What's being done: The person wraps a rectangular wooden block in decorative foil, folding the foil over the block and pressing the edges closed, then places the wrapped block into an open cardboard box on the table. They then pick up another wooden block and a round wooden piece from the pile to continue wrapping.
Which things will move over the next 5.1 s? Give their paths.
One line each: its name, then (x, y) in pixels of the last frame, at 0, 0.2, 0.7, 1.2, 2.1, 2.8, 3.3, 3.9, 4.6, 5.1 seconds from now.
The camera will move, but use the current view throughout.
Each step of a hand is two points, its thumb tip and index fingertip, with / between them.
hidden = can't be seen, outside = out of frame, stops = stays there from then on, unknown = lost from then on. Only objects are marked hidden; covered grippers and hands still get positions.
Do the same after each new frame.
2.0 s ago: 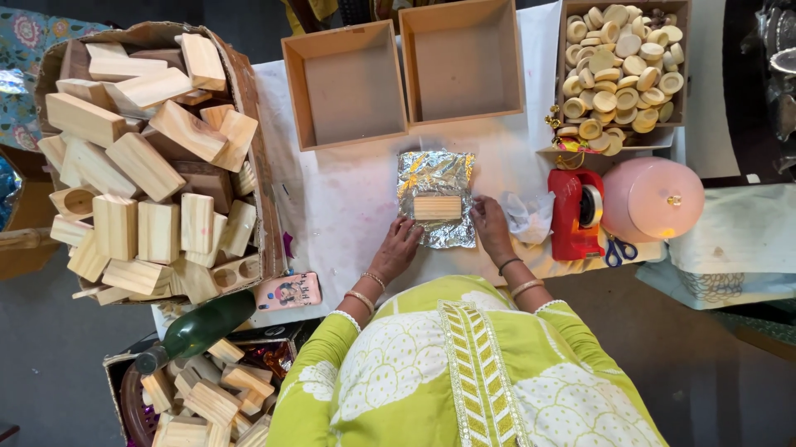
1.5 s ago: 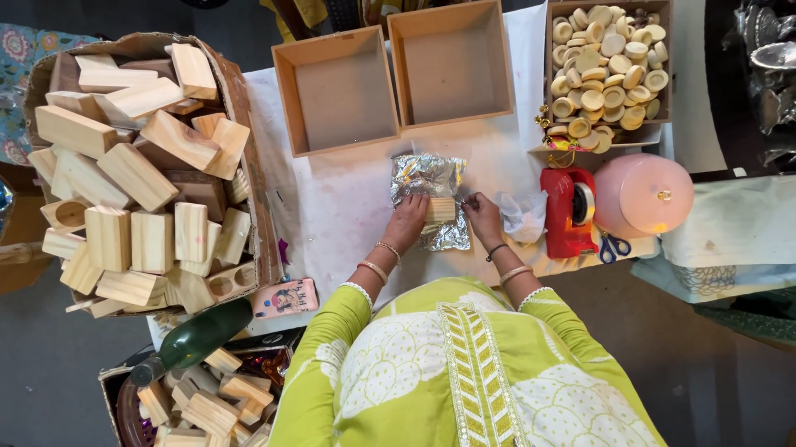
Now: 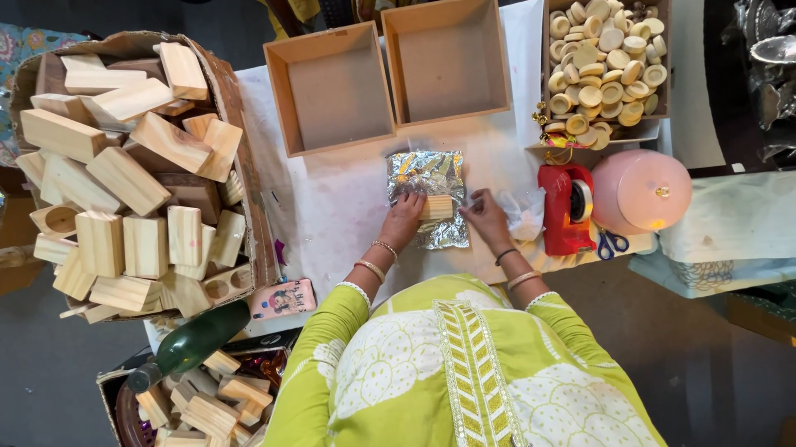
left hand: (420, 222)/(424, 195) (419, 222)/(424, 194) (421, 238)/(414, 202) (408, 238)/(407, 232) (409, 206)/(404, 201) (408, 200)/(403, 195) (397, 195)/(389, 193) (416, 219)/(428, 200) (411, 215)/(428, 192) (421, 213)/(428, 195)
right hand: (461, 206)/(475, 198) (461, 210)/(470, 200) (473, 231)/(456, 212) (456, 232)/(451, 225) (452, 211)/(456, 200) (445, 196)/(450, 189) (443, 191)/(446, 186) (445, 193)/(447, 188) (456, 216)/(464, 190) (479, 195)/(479, 187)

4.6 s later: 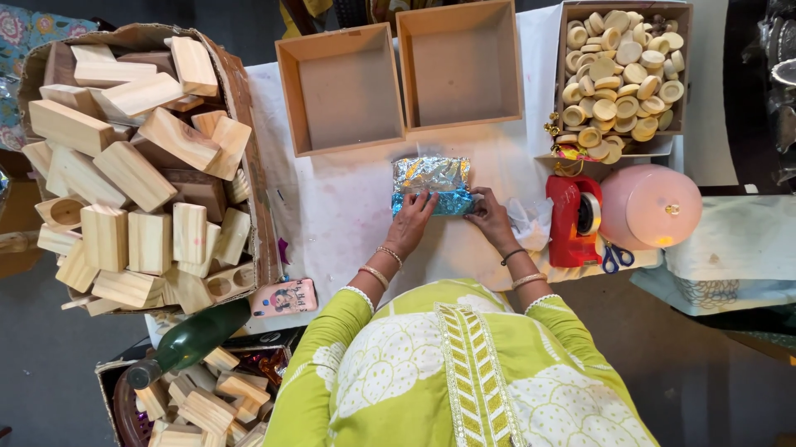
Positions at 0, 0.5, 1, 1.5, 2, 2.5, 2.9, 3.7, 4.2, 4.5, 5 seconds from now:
left hand: (418, 215)/(436, 192) (427, 213)/(436, 196) (429, 214)/(432, 194) (426, 211)/(420, 192) (417, 210)/(420, 191) (419, 221)/(430, 199) (420, 222)/(432, 200) (419, 217)/(430, 203) (420, 213)/(422, 203) (410, 196)/(416, 173) (402, 213)/(411, 211)
right hand: (463, 217)/(472, 192) (488, 197)/(488, 190) (447, 223)/(442, 189) (446, 224)/(443, 191) (446, 225)/(443, 191) (447, 225)/(444, 193) (438, 176)/(442, 149) (442, 211)/(446, 211) (448, 218)/(440, 210) stops

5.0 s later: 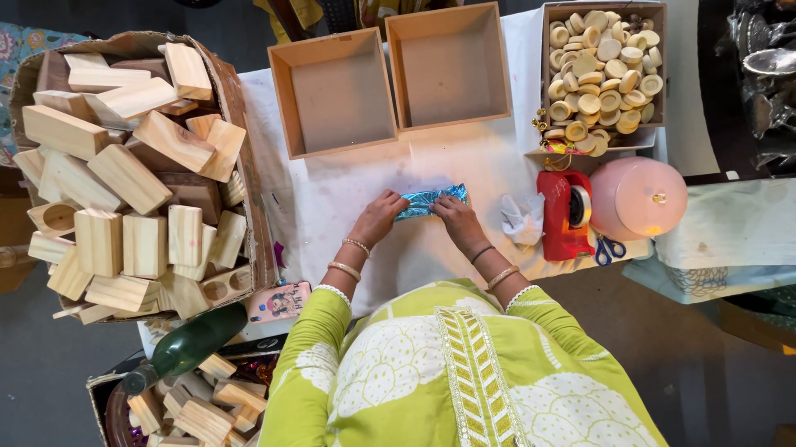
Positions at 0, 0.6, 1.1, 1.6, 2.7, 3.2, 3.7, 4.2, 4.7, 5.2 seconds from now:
left hand: (395, 211)/(404, 208) (410, 215)/(418, 206) (412, 220)/(425, 206) (412, 220)/(426, 205) (402, 223)/(416, 205) (395, 220)/(409, 202) (386, 193)/(394, 188) (407, 193)/(406, 183) (410, 215)/(405, 209) (425, 211)/(418, 184)
right hand: (440, 213)/(433, 207) (439, 212)/(433, 207) (438, 218)/(442, 213) (457, 185)/(463, 174) (441, 214)/(430, 205) (439, 211)/(433, 208) stops

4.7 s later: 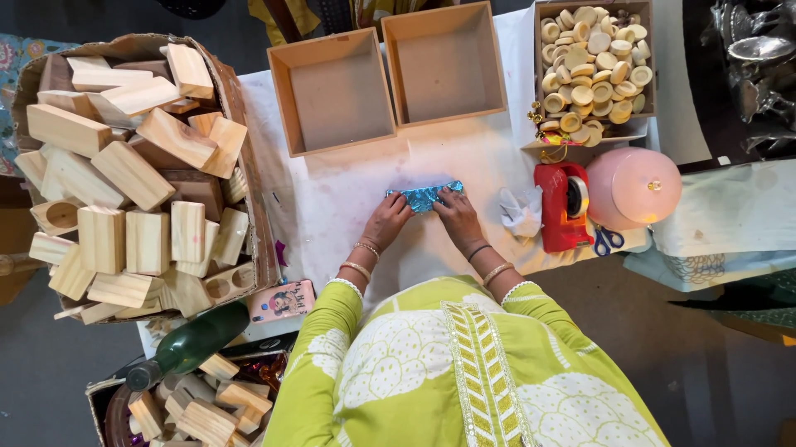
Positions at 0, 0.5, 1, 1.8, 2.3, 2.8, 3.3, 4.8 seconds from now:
blue and silver foil sheet: (424, 196) (431, 196) (434, 196) (438, 193) (439, 194) (440, 192) (440, 193) (440, 199)
left hand: (412, 216)/(407, 210) (427, 211)/(420, 185) (425, 213)/(422, 186) (425, 210)/(422, 184) (424, 212)/(422, 186) (427, 210)/(423, 184) (426, 211)/(424, 186) (426, 216)/(423, 192)
right hand: (440, 210)/(437, 206) (440, 209)/(439, 206) (448, 210)/(445, 206) (592, 244)/(596, 237) (583, 241)/(587, 238) (588, 244)/(592, 243) (588, 249)/(594, 249) (442, 208)/(449, 206)

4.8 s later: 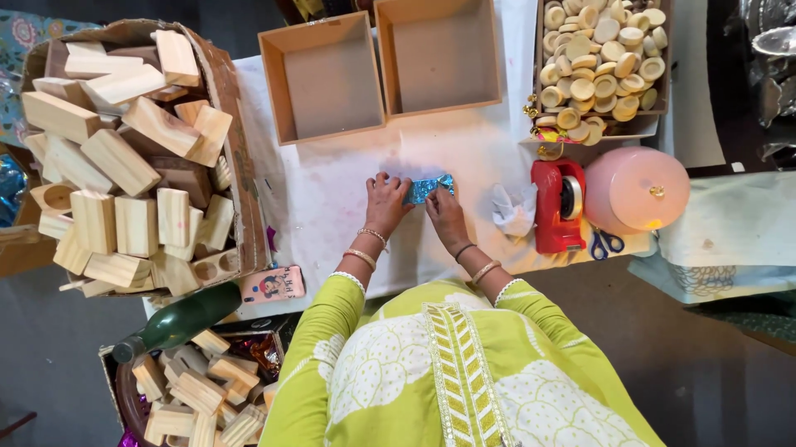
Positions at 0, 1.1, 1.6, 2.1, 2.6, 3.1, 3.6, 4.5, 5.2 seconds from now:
blue and silver foil sheet: (424, 190) (424, 188) (423, 189) (433, 181) (432, 180) (436, 176) (438, 171) stops
left hand: (412, 207)/(408, 183) (413, 207)/(409, 181) (412, 207)/(410, 180) (430, 204)/(411, 184) (432, 188)/(426, 165) (434, 172)/(433, 166) (437, 162)/(435, 159) (431, 174)/(430, 167) (425, 189)/(437, 169)
right hand: (425, 199)/(432, 198) (431, 204)/(430, 192) (432, 204)/(432, 186) (430, 202)/(440, 188) (436, 189)/(432, 166) (443, 178)/(444, 161) (443, 169)/(448, 153) (441, 169)/(442, 152) (441, 163)/(434, 153)

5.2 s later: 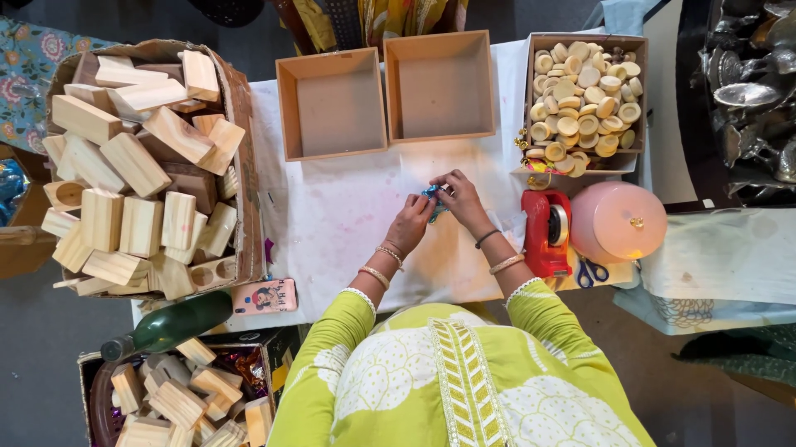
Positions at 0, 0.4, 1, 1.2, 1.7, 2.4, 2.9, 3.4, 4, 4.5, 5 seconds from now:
left hand: (423, 215)/(435, 198) (424, 215)/(434, 204) (427, 208)/(435, 192) (432, 204)/(435, 193) (430, 200)/(431, 195) (432, 205)/(434, 197) (425, 212)/(434, 198) stops
right hand: (439, 193)/(433, 183) (442, 200)/(439, 195) (442, 202)/(440, 195) (443, 201)/(441, 195) (438, 201)/(442, 194) (444, 203)/(442, 198) (449, 213)/(439, 199) (475, 227)/(480, 219) (568, 254)/(571, 256) (567, 265)/(569, 264) (560, 276)/(565, 275)

